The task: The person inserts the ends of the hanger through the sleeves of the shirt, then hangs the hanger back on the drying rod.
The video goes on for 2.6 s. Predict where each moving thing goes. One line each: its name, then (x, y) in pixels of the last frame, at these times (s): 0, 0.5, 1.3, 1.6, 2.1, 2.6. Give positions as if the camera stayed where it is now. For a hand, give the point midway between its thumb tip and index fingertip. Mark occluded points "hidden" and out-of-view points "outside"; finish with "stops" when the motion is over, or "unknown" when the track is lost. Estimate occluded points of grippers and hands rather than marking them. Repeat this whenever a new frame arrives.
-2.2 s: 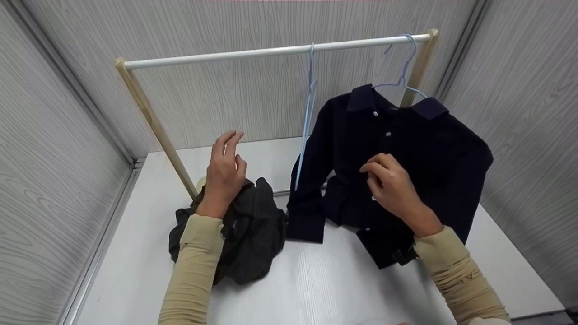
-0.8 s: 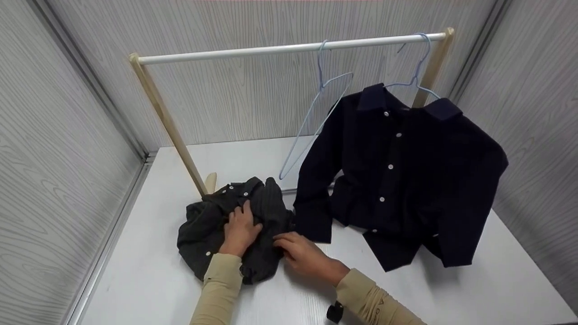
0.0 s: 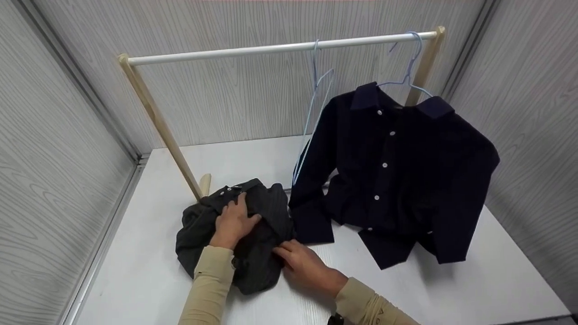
left hand: (248, 199) (226, 184) (221, 197) stops
right hand: (274, 249) (272, 248) (266, 233) (265, 231) (257, 204) (242, 197)

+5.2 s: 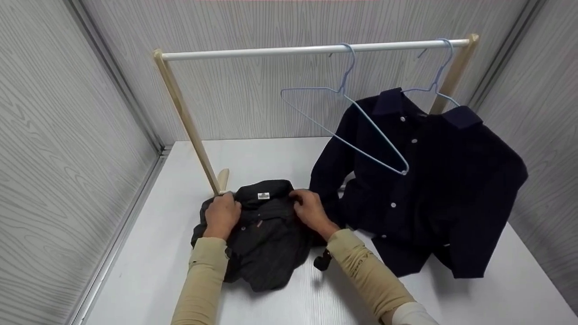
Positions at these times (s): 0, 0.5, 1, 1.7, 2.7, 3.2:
dark gray button-up shirt: (259, 234) (263, 233) (268, 231) (276, 230) (276, 234) (276, 235)
left hand: (231, 199) (231, 195) (234, 186) (245, 180) (256, 188) (257, 190)
right hand: (290, 194) (296, 187) (310, 179) (330, 177) (334, 192) (351, 178)

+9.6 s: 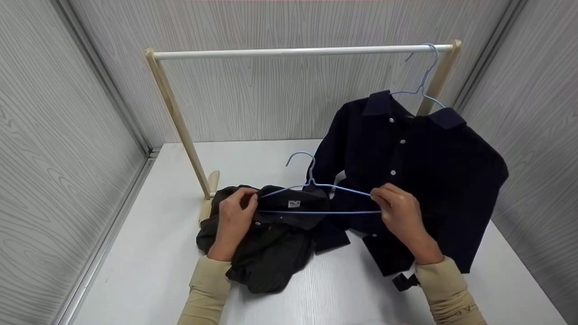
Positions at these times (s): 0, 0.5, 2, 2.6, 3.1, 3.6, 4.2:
light blue wire hanger: (312, 198) (299, 198) (270, 201) (266, 201) (259, 200) stops
left hand: (254, 190) (262, 190) (271, 189) (267, 184) (262, 181) stops
right hand: (368, 191) (354, 195) (325, 203) (329, 204) (338, 199) (324, 204) (315, 198)

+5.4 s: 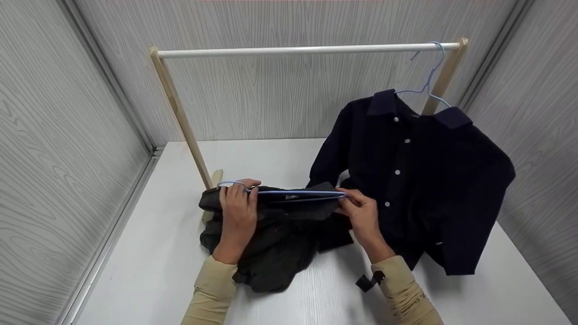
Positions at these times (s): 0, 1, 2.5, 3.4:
light blue wire hanger: (256, 194) (259, 190) (267, 192) (269, 193)
right hand: (334, 188) (342, 185) (308, 189) (302, 183)

